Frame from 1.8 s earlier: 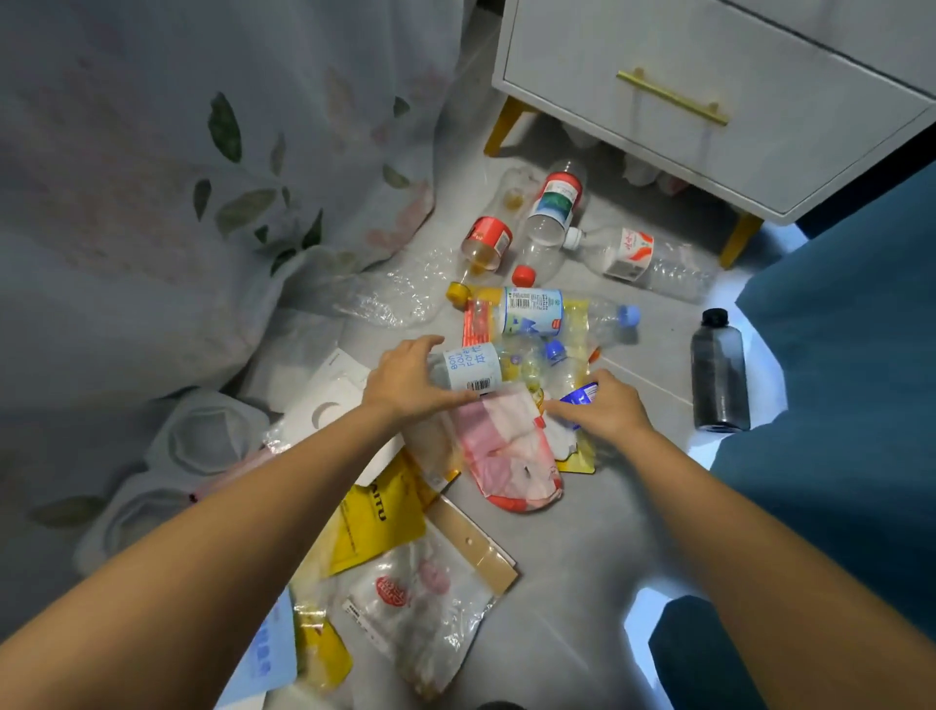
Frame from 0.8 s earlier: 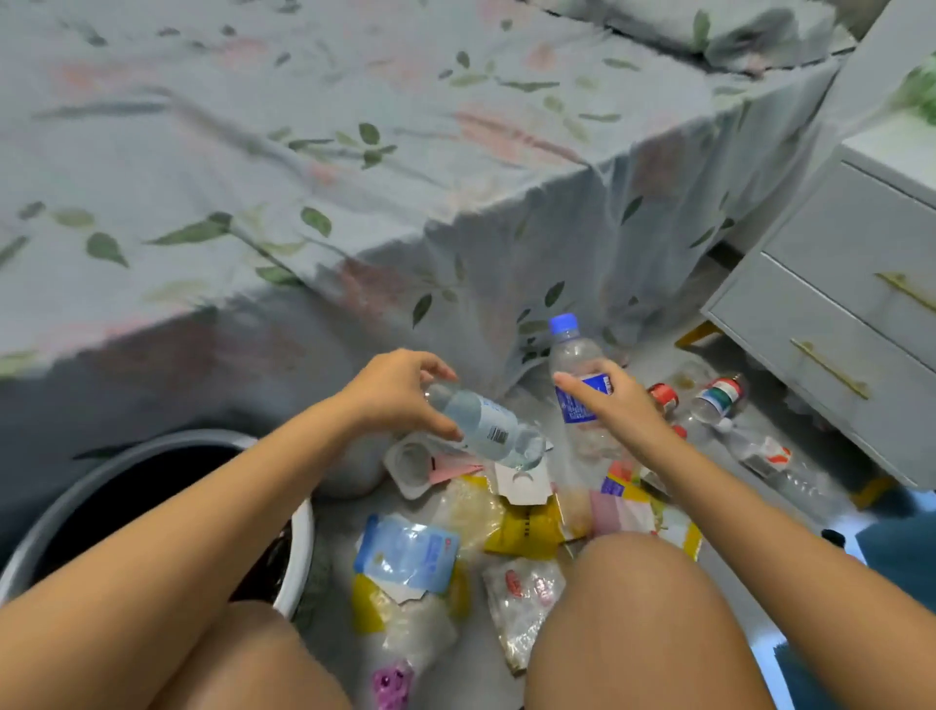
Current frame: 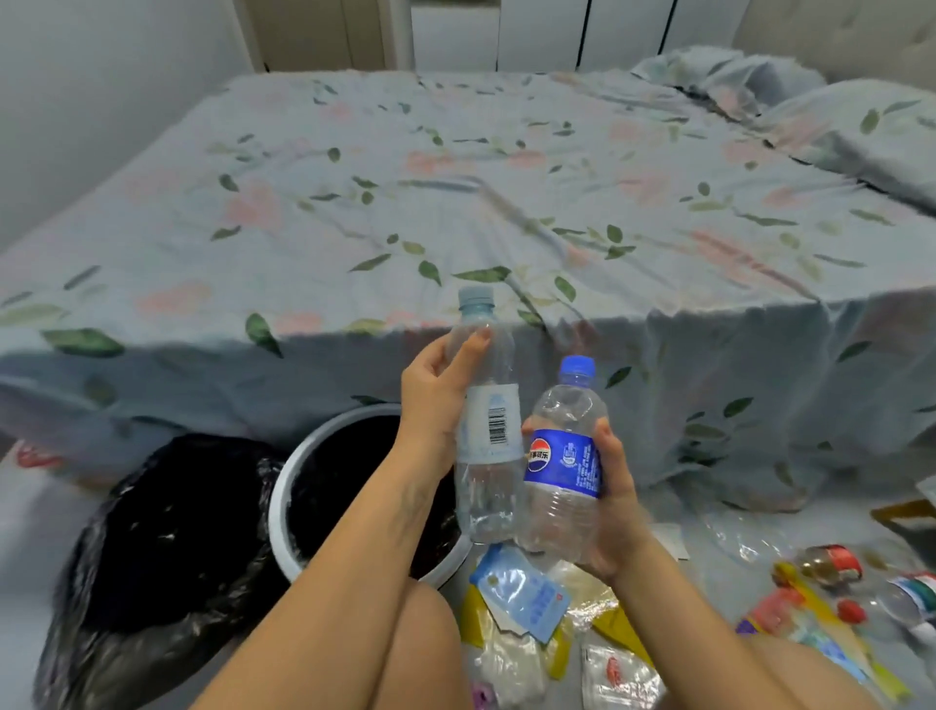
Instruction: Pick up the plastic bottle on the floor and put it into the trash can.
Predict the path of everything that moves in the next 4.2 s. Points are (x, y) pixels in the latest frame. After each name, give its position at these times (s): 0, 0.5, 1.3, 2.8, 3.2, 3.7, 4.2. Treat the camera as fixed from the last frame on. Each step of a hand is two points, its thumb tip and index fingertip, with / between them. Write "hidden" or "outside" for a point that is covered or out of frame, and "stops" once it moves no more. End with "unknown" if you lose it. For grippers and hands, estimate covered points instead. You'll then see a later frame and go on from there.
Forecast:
clear bottle with pale blue label and cap: (488, 422) (359, 437) (371, 493) (375, 537) stops
small Pepsi bottle with blue label: (563, 461) (426, 477) (481, 452) (401, 479) (401, 482) (395, 493) (416, 498)
left hand: (486, 336)/(488, 339) (399, 435)/(381, 422) (399, 497)/(363, 489) (419, 453)/(407, 460) (420, 486)/(393, 473) (411, 493)/(379, 476) (474, 431)/(453, 427)
right hand: (595, 437)/(519, 439) (425, 446)/(392, 462) (476, 442)/(483, 452) (457, 505)/(462, 494) (501, 518)/(514, 524) (524, 527)/(531, 529) (629, 516)/(640, 524)

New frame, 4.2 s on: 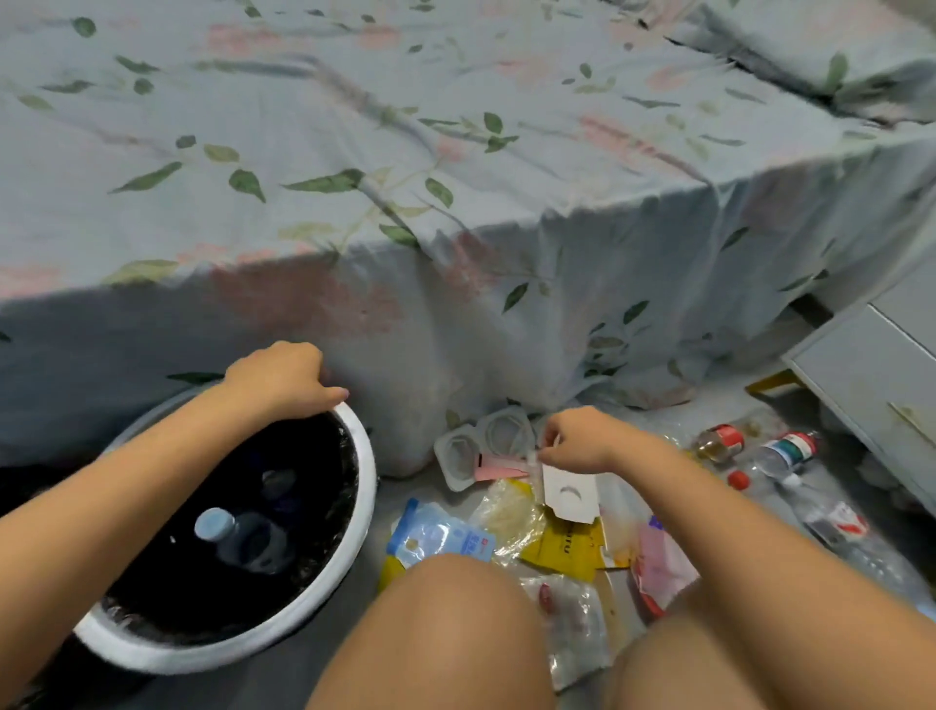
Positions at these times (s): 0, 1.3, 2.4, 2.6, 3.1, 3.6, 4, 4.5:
water bottle with blue cap and colorful label: hidden (727, 505) (665, 482) (679, 493) (681, 485) (663, 370) (418, 367) (173, 491)
black bottle: hidden (898, 648) (893, 664) (886, 659) (809, 547) (791, 414) (576, 359) (297, 422)
left hand: (346, 392)/(319, 392) (628, 475)/(616, 443) (672, 504)/(634, 492) (686, 518)/(653, 508) (686, 502)/(654, 494) (677, 368)/(629, 388) (457, 370)/(435, 382) (222, 490)/(210, 482)
right hand: (542, 451)/(554, 455) (710, 545)/(738, 519) (863, 658)/outside (854, 644)/(903, 702) (772, 540)/(781, 551) (734, 400)/(707, 396) (530, 342)/(532, 346) (330, 405)/(342, 396)

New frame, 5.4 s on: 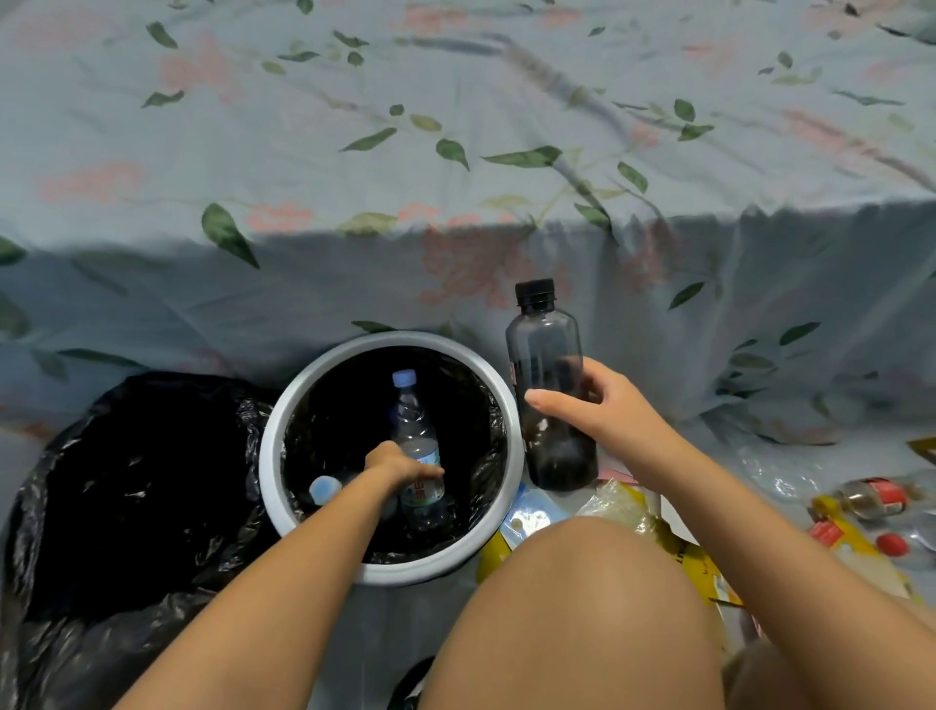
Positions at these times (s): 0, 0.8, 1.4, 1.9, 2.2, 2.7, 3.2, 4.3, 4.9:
water bottle with blue cap and colorful label: (418, 457) (435, 475) stops
black bottle: (550, 388) (430, 408) (375, 454) (385, 487) (399, 517) hidden hidden hidden hidden
cola bottle with yellow cap: (880, 498) (880, 498) (880, 498) (880, 498) (880, 498) (880, 498) (880, 498) (919, 476) outside
water bottle with red cap and red-white label: (916, 540) (916, 540) (916, 540) (916, 540) (916, 540) (916, 540) (916, 540) (887, 533) (866, 473)
left hand: (447, 469)/(408, 464) (475, 363)/(458, 356) (417, 459)/(374, 432) (431, 469)/(393, 429) (504, 348)/(485, 339) (834, 437)/(793, 428) (857, 498)/(828, 476) (856, 489)/(921, 479) (887, 384)/(861, 350)
right hand: (525, 395)/(531, 369) (422, 411)/(431, 385) (500, 421)/(502, 420) (557, 433)/(558, 428) (670, 468)/(674, 470) outside outside (917, 550)/(930, 509) outside

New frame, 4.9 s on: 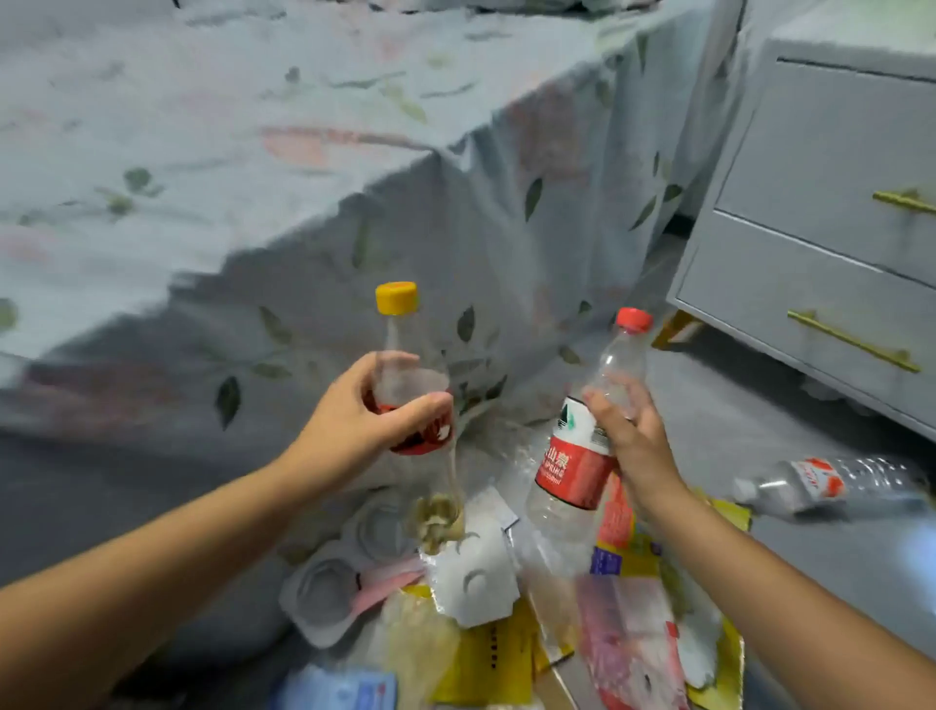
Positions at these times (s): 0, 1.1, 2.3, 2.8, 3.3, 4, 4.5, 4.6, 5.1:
cola bottle with yellow cap: (415, 417) outside outside outside stops
water bottle with red cap and red-white label: (588, 436) outside outside outside outside outside outside outside outside
left hand: (443, 402)/(427, 362) outside outside outside outside outside outside outside (197, 695)/(200, 691)
right hand: (579, 401)/(592, 377) outside outside outside outside outside outside outside (392, 581)/(392, 567)

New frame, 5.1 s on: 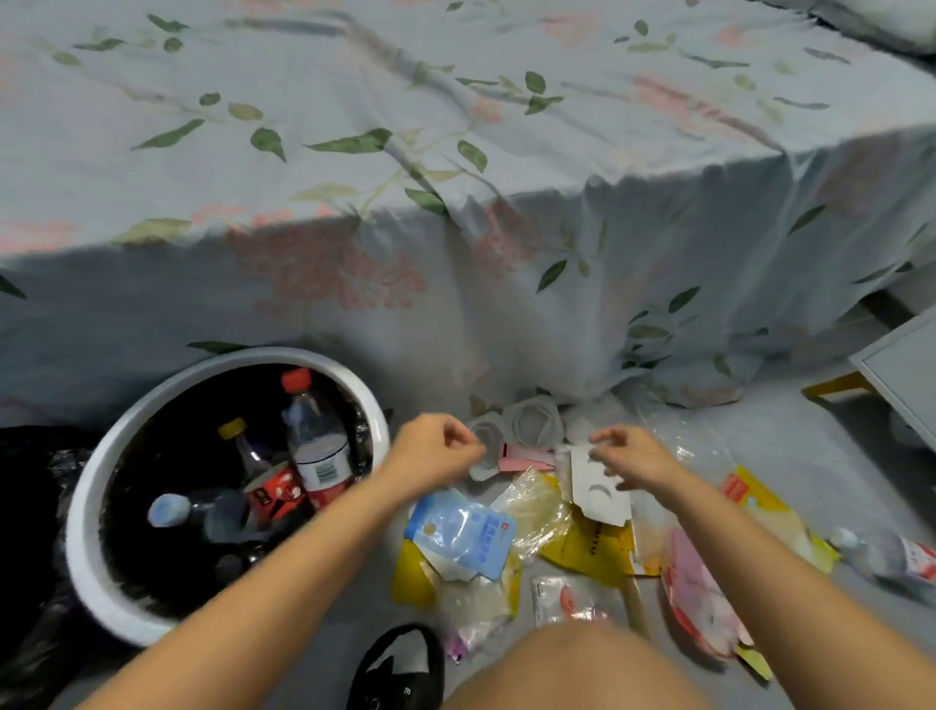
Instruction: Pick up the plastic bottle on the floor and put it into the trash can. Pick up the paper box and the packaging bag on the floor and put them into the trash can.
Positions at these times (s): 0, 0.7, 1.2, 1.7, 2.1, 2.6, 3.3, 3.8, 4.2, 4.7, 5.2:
white hinged clamshell box: (513, 433) (504, 434) (524, 401) (400, 371) (53, 513) outside (2, 583) (17, 630) stops
left hand: (481, 452)/(477, 452) (489, 448)/(476, 449) (494, 425)/(494, 429) (344, 415)/(351, 385) outside outside outside (8, 555)/outside (106, 406)/(126, 403) (504, 472)/(500, 457) (506, 521)/(504, 511)
right hand: (593, 452)/(588, 445) (609, 511)/(599, 502) (574, 434)/(562, 446) (442, 306)/(419, 318) outside outside (11, 531)/(15, 499) (37, 541)/(18, 536) (229, 474)/(234, 470) (560, 463)/(565, 440) (590, 487)/(628, 491)

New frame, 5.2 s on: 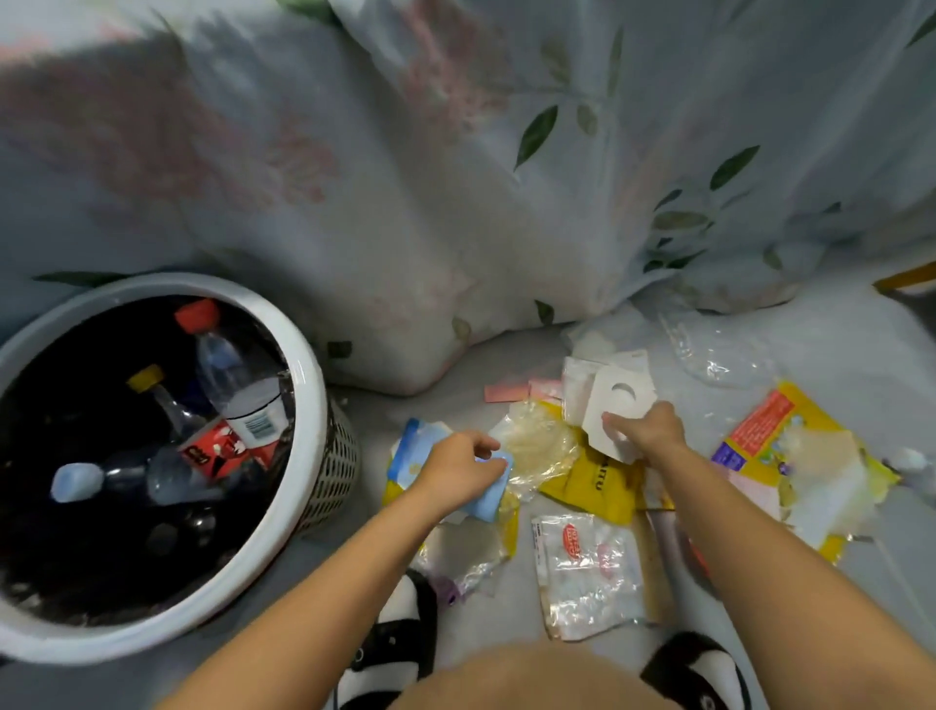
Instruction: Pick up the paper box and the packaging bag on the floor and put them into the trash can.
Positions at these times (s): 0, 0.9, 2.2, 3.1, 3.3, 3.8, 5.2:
white paper card with crescent cutouts: (619, 410) (419, 407) outside stops
clear plastic packaging bag: (532, 444) (532, 444) (532, 444) (532, 444) (520, 442) (527, 401) outside
yellow WAITU pouch: (592, 482) (592, 482) (592, 482) (592, 482) (592, 482) (592, 482) outside
left hand: (496, 463)/(496, 449) (422, 393)/(420, 386) outside (469, 485)/(447, 456) (463, 486)/(445, 463) (460, 446)/(441, 417) outside
right hand: (600, 414)/(647, 415) (436, 385)/(436, 370) (159, 433)/(200, 423) (549, 448)/(546, 404) (517, 451)/(522, 384) (531, 379)/(537, 370) outside

